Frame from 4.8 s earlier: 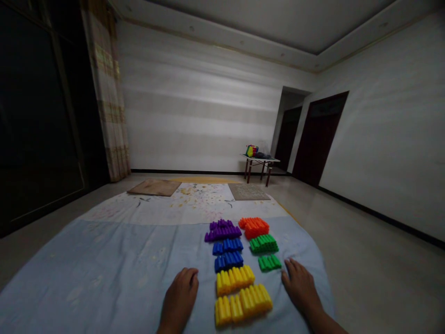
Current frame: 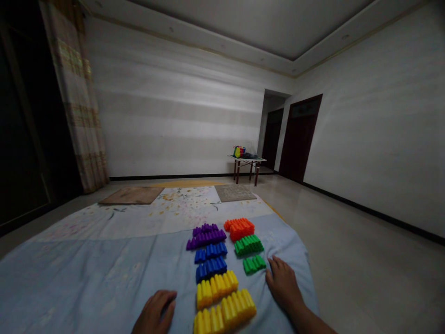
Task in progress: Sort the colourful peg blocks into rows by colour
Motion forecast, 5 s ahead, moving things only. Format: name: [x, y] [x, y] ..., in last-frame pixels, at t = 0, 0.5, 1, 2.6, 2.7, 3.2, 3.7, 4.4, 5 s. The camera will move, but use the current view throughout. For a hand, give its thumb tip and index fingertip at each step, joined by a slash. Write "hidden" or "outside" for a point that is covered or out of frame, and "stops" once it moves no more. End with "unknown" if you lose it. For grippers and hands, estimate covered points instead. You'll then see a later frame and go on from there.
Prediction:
bunch of yellow peg blocks: [221, 302] [221, 302] [221, 302] [203, 280] [199, 282] [195, 293] [195, 293] [195, 293] [187, 294]
large bunch of green peg blocks: [248, 246] [248, 246] [248, 246] [223, 251] [211, 258] [192, 258] [192, 258] [192, 258] [194, 276]
bunch of orange peg blocks: [240, 228] [240, 228] [240, 228] [240, 228] [240, 228] [238, 229] [226, 241] [220, 250] [208, 255]
right hand: [269, 272]/[269, 260] [270, 271]/[270, 259] [260, 287]/[260, 266] [230, 244]/[233, 239] [220, 248]/[223, 238] [241, 216]/[246, 215] [216, 228]/[217, 231] [232, 227]/[237, 220] [216, 235]/[216, 233]

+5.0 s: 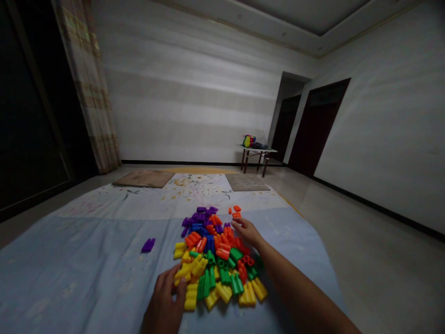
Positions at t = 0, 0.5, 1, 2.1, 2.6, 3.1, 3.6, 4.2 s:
bunch of yellow peg blocks: [205, 283] [195, 297] [120, 297] [104, 308] [109, 312] [142, 318] stops
large bunch of green peg blocks: [221, 273] [204, 284] [160, 292] [137, 283] [138, 285] [143, 277] stops
small bunch of green peg blocks: [253, 267] [224, 302] hidden hidden hidden hidden hidden hidden
bunch of orange peg blocks: [224, 244] [209, 236] hidden [134, 261] [140, 255] stops
bunch of blue peg blocks: [204, 238] [191, 234] hidden [138, 234] stops
bunch of purple peg blocks: [201, 218] [196, 219] hidden [173, 213] stops
left hand: [183, 278]/[181, 267] [175, 285]/[177, 266] [161, 290]/[165, 270] [173, 297]/[183, 278] [174, 293]/[183, 275] [171, 294]/[181, 275] outside/[222, 312] [206, 287]/[208, 267]
right hand: [232, 224]/[230, 222] [216, 250]/[223, 232] unknown

